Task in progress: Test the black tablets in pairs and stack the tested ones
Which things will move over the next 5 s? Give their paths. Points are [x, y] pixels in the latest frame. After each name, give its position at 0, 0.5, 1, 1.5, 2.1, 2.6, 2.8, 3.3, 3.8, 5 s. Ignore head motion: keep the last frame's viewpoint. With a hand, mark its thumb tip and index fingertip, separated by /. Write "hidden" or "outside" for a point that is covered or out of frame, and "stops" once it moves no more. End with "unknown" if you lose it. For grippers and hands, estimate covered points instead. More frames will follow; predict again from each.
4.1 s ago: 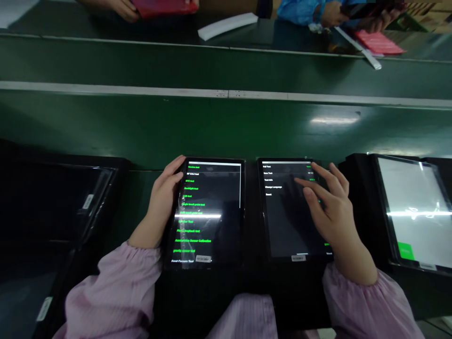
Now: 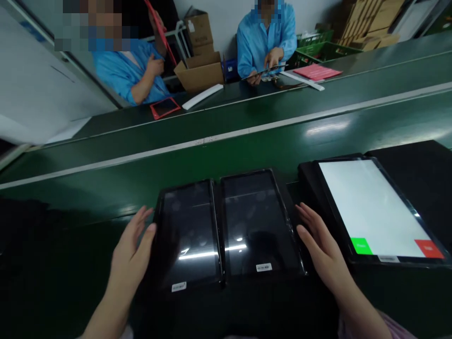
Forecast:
left hand: [155, 222]/[151, 207] [151, 255]/[136, 237] [159, 244]/[133, 231] [157, 260]/[134, 237] [155, 252]/[129, 236] [160, 267]/[137, 239] [158, 267]/[139, 239] [151, 264]/[141, 240] [152, 262]/[148, 238] [156, 266]/[153, 237]
right hand: [296, 222]/[292, 202] [288, 234]/[281, 212] [273, 240]/[262, 227] [273, 256]/[261, 254] [269, 251]/[253, 239] [257, 261]/[246, 261] [255, 262]/[247, 267] [245, 264]/[235, 262] [251, 254]/[240, 250] [257, 250]/[243, 247]

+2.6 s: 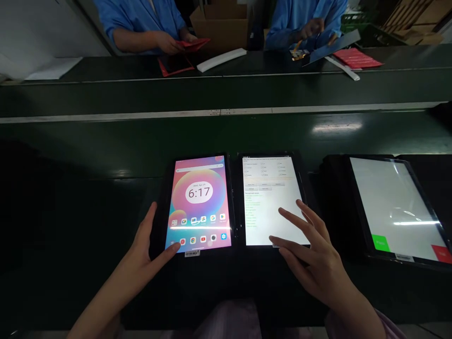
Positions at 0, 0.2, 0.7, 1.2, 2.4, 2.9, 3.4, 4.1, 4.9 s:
left hand: [174, 233]/[147, 202] [172, 232]/[149, 203] [168, 229]/[151, 203] [168, 227]/[160, 203] [172, 231]/[164, 203] [168, 225]/[161, 196] [149, 191]/[158, 187] unknown
right hand: [282, 244]/[268, 242] [279, 244]/[268, 247] [271, 245]/[258, 241] [276, 236]/[263, 231] [286, 234]/[271, 229] [285, 221]/[273, 217] [289, 189]/[279, 185] [296, 192]/[282, 184] [296, 190]/[286, 185]

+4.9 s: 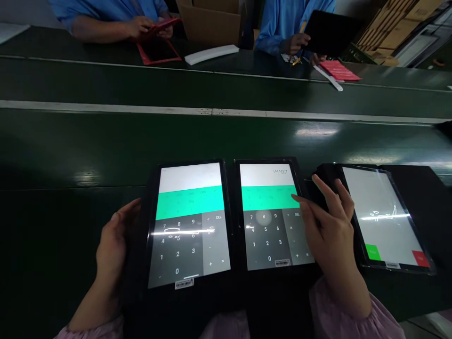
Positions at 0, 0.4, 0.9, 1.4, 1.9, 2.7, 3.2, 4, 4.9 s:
left hand: [122, 202]/[142, 201] [121, 203]/[140, 202] [133, 185]/[149, 179] [130, 186]/[149, 178] [156, 211]/[148, 183] [150, 206]/[148, 185] [148, 194]/[151, 181] [149, 181]/[154, 169] [151, 197]/[151, 173]
right hand: [300, 204]/[287, 198] [293, 205]/[280, 197] [253, 212]/[243, 203] [213, 206]/[208, 196] [188, 226]/[180, 217] [207, 207]/[204, 199] [265, 190]/[258, 181] [308, 202]/[298, 197] [275, 231]/[263, 226]

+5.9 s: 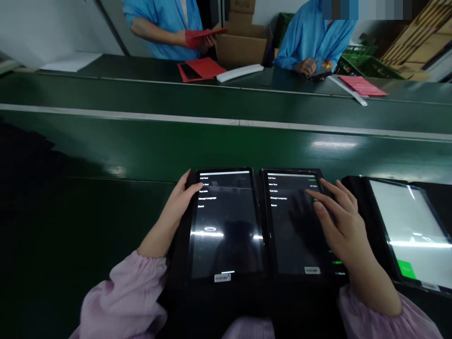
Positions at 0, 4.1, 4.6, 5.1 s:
stack of black tablet trays: hidden outside [108, 180] [108, 180]
left hand: [202, 179]/[196, 167] [162, 168]/[169, 166] unknown

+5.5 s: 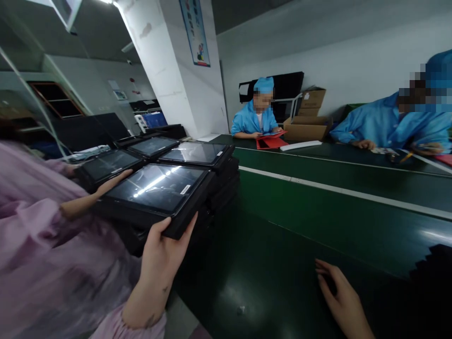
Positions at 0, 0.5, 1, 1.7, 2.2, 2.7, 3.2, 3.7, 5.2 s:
black foam tray holding two tablets: [177, 171] [229, 222] [291, 282] [289, 280] [284, 273] [281, 271] [288, 259] stops
right hand: [316, 269]/[312, 262] [354, 261]/[329, 253] outside/[385, 324] [359, 282]/[370, 281] [346, 269]/[351, 264] [346, 274]/[347, 265] outside/[360, 303] outside/[365, 315] [341, 322]/[326, 329]

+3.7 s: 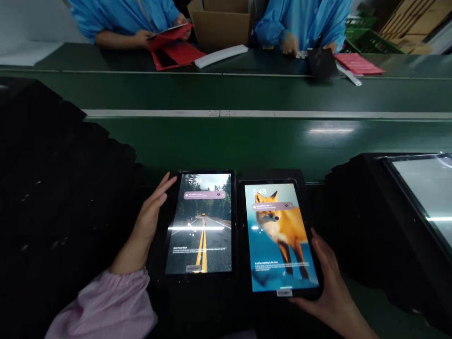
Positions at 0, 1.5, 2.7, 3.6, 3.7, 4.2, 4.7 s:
left hand: [166, 188]/[176, 175] [180, 245]/[156, 197] [196, 264]/[171, 204] [173, 256]/[156, 205] [171, 257]/[153, 204] [170, 257]/[154, 205] [167, 209]/[157, 194]
right hand: [284, 283]/[313, 238] [298, 264]/[285, 275] [267, 272]/[256, 270] [272, 261]/[260, 262] [273, 261]/[260, 262] [270, 262]/[258, 265] [300, 210]/[288, 208]

